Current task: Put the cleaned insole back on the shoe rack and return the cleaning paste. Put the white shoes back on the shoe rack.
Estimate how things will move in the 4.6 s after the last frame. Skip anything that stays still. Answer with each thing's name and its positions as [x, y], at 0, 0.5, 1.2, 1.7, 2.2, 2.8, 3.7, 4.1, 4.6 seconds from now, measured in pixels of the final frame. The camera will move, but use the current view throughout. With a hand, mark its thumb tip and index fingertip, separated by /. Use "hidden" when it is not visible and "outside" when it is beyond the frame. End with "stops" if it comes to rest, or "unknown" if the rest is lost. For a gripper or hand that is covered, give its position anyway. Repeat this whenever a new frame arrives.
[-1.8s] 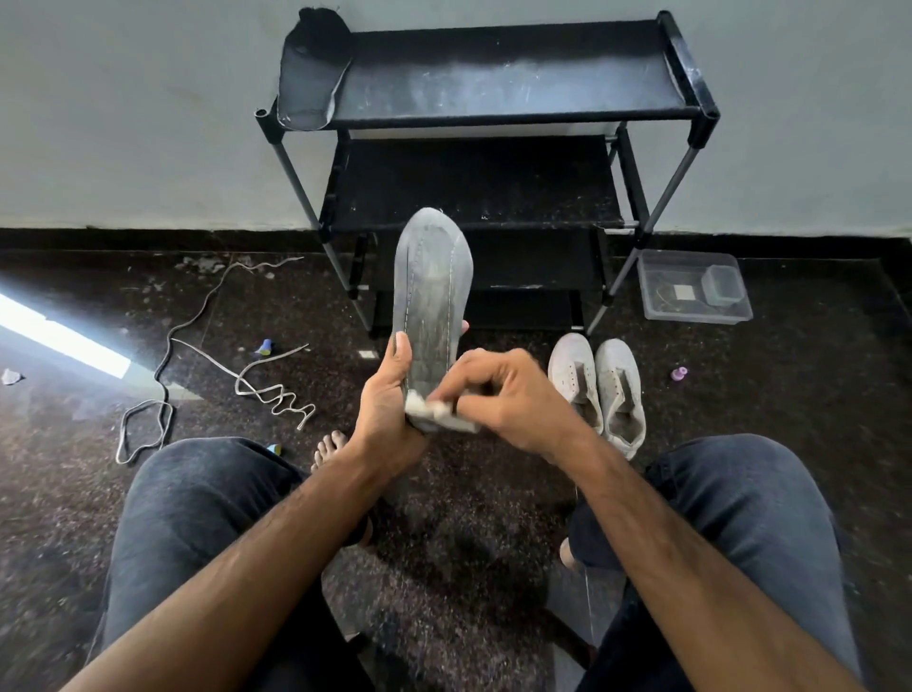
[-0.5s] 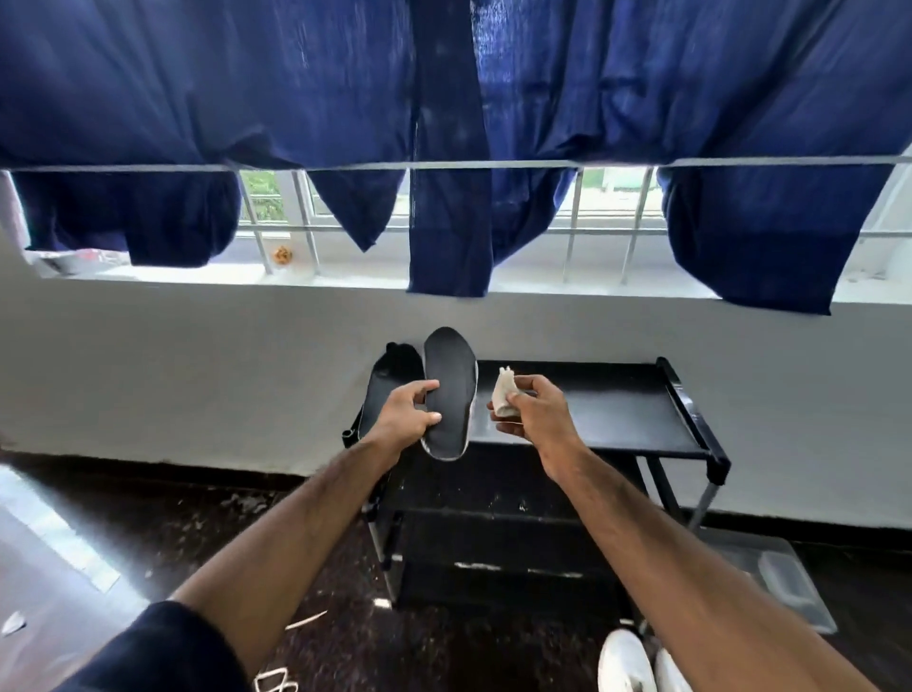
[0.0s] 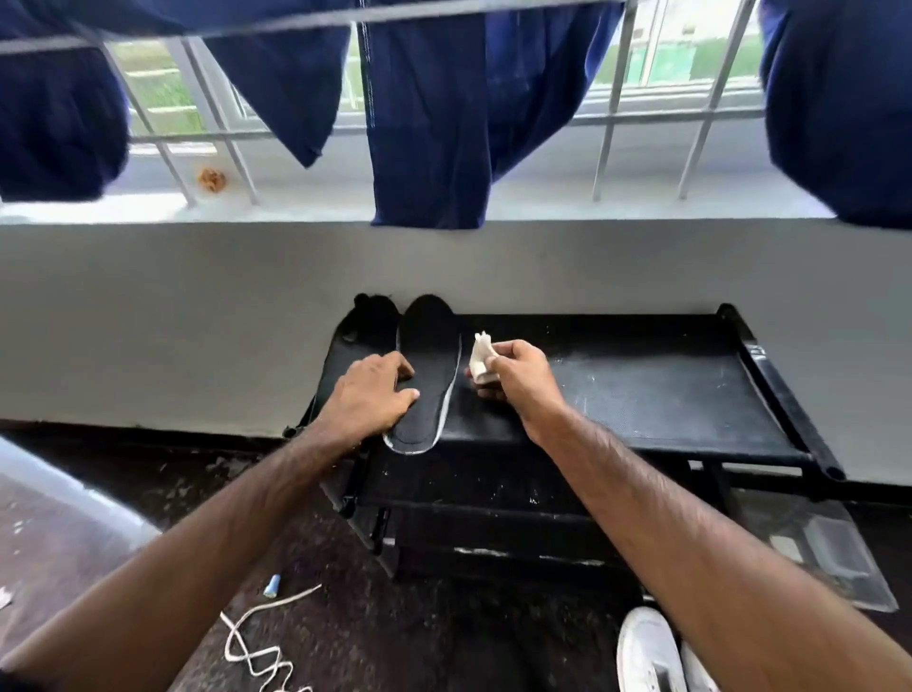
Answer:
white cleaning wipe: [483, 358] [600, 336] outside outside [858, 546] [832, 546] stops
left hand: [418, 389]/[411, 372] [561, 358]/[572, 347] outside outside [869, 561]/[850, 532] [848, 588]/[819, 546] outside/[869, 564] outside/[793, 606] outside
right hand: [491, 365]/[482, 356] [633, 322]/[625, 318] outside outside [891, 537]/[888, 534] [884, 549]/[863, 532] outside outside outside

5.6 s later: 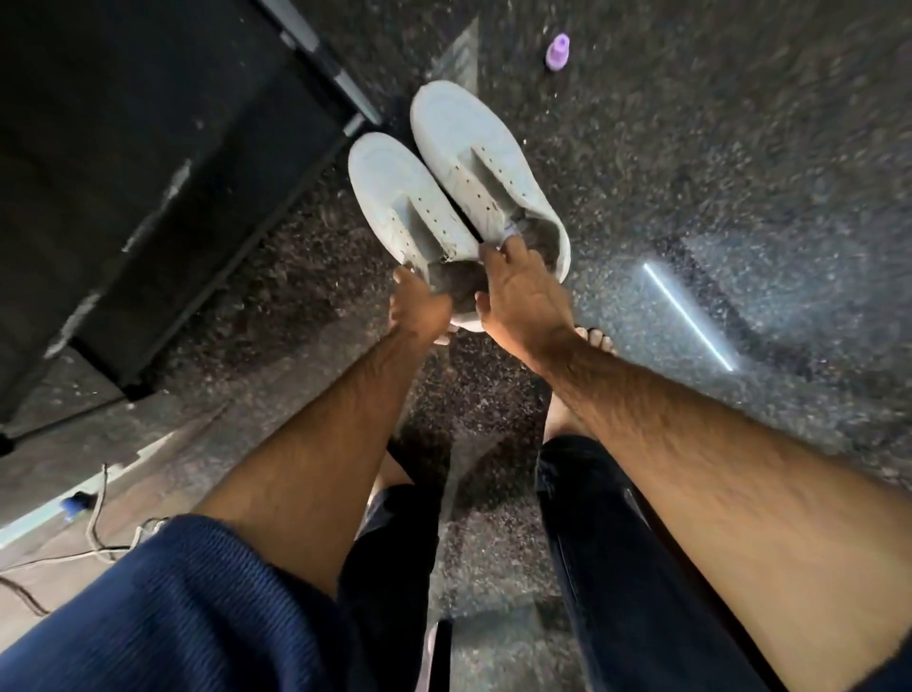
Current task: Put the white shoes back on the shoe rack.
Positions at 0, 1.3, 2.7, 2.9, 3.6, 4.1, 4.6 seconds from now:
white sneaker: [487, 174] [487, 174] [487, 174] [487, 174] [482, 186] [555, 169] hidden

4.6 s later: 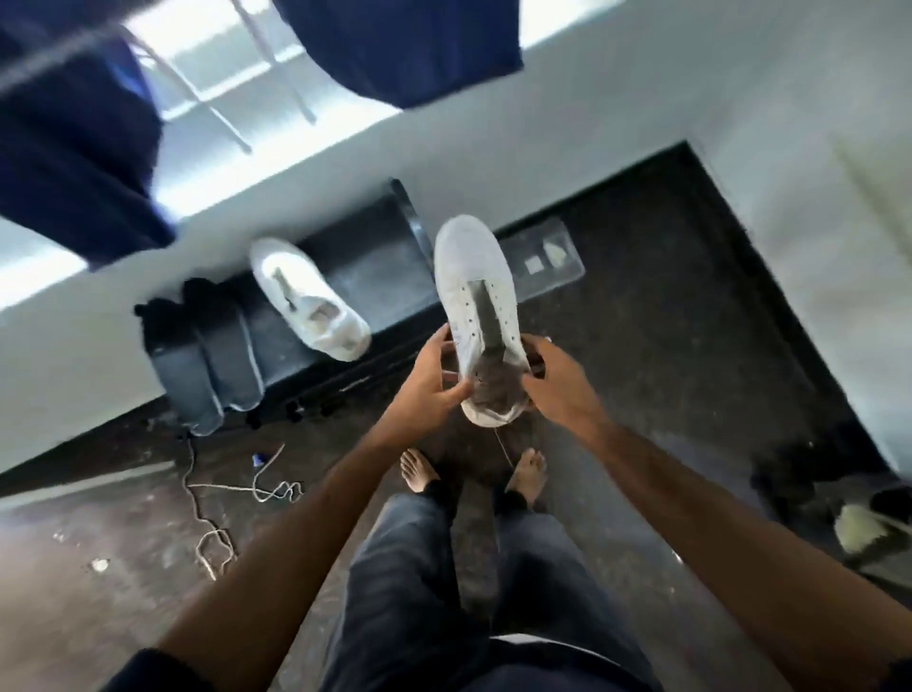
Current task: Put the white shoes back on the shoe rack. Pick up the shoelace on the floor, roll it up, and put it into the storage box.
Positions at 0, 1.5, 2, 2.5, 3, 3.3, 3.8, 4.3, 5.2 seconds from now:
white sneaker: [480, 320] [373, 256] [364, 259] [360, 260] [362, 260] [362, 260] [364, 262] [364, 262] [355, 270]
left hand: [474, 386]/[451, 328] [301, 330]/[270, 286] [288, 321]/[268, 272] [311, 337]/[284, 312] [324, 339]/[295, 309] [323, 334]/[295, 309] [319, 345]/[295, 312] [327, 330]/[294, 310] [253, 468]/[219, 444]
right hand: [524, 378]/[515, 341] [396, 275]/[382, 228] [390, 277]/[376, 228] [382, 287]/[395, 242] [392, 288]/[386, 250] [391, 290]/[389, 250] [392, 297]/[390, 254] [393, 292]/[392, 253] [270, 429]/[220, 390]

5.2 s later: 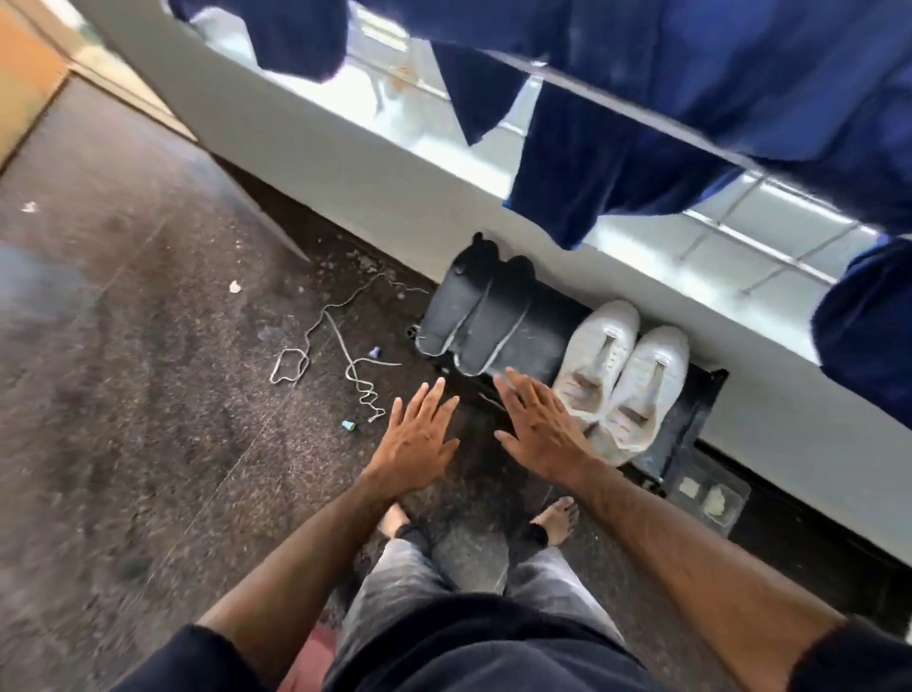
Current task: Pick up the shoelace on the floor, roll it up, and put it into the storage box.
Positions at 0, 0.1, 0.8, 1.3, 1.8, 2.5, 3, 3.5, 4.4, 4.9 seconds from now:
white shoelace: [361, 382] [361, 382] [361, 382] [361, 382] [359, 382] [281, 325] [133, 223] [100, 223] [150, 217] [261, 258]
left hand: [456, 440]/[451, 396] [410, 439]/[404, 394] [235, 380]/[226, 350] [315, 374]/[317, 356] [348, 386]/[352, 377] [283, 326]/[300, 333] [130, 222]/[133, 250] [53, 112]/[92, 150] [155, 193]/[199, 225] [287, 193]/[308, 245]
right hand: [496, 437]/[499, 377] [448, 432]/[450, 374] [296, 367]/[301, 327] [370, 358]/[377, 345] [392, 369]/[394, 363] [287, 333]/[291, 327] [118, 215]/[112, 193] [132, 182]/[142, 219] [166, 128]/[145, 160] [263, 298]/[225, 323]

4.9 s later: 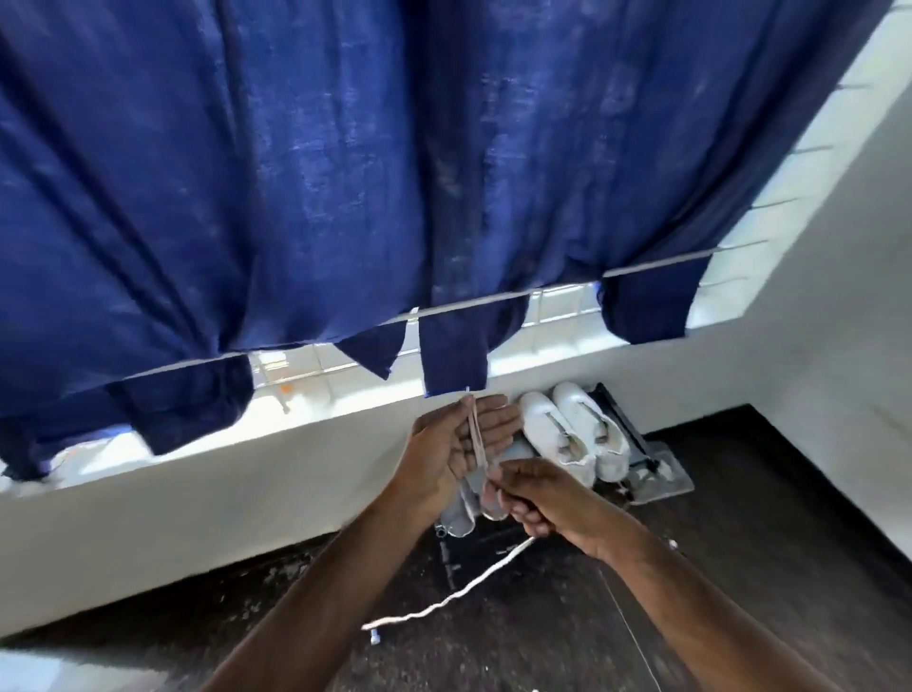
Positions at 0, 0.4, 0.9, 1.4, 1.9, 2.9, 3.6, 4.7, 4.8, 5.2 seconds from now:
white shoelace: [479, 442] [667, 479] outside outside outside outside outside outside outside outside
left hand: [470, 400]/[506, 407] [676, 448]/[710, 480] outside outside outside outside outside outside outside outside
right hand: [489, 467]/[486, 498] [680, 424]/[685, 452] outside/[883, 525] outside outside outside outside outside outside outside

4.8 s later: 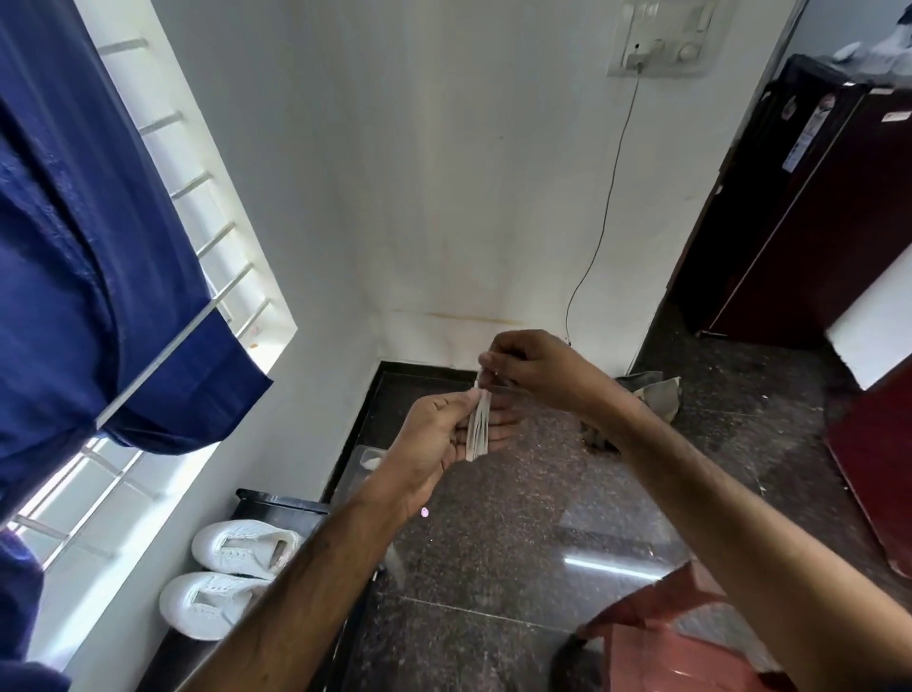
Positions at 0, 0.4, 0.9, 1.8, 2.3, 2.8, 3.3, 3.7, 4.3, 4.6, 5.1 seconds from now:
white shoelace: [477, 425] [461, 394] [495, 361] [434, 323] [389, 297] [363, 338] [366, 448] [357, 479] [352, 487] [351, 477] [351, 477]
left hand: [476, 390]/[503, 402] [443, 372]/[476, 371] [466, 337]/[474, 377] [428, 321]/[433, 339] [386, 310]/[388, 314] [359, 356]/[368, 353] [360, 464]/[362, 469] [348, 491]/[347, 491] [345, 501]/[339, 494] [353, 499]/[346, 492] [389, 447]/[367, 445]
right hand: [483, 356]/[490, 380] [483, 427]/[472, 428] [511, 391]/[506, 389] [442, 350]/[438, 355] [397, 324]/[393, 331] [372, 360]/[372, 358] [368, 458]/[374, 453] [357, 487]/[361, 485] [352, 495]/[354, 486] [368, 486]/[365, 479] [391, 432]/[370, 420]

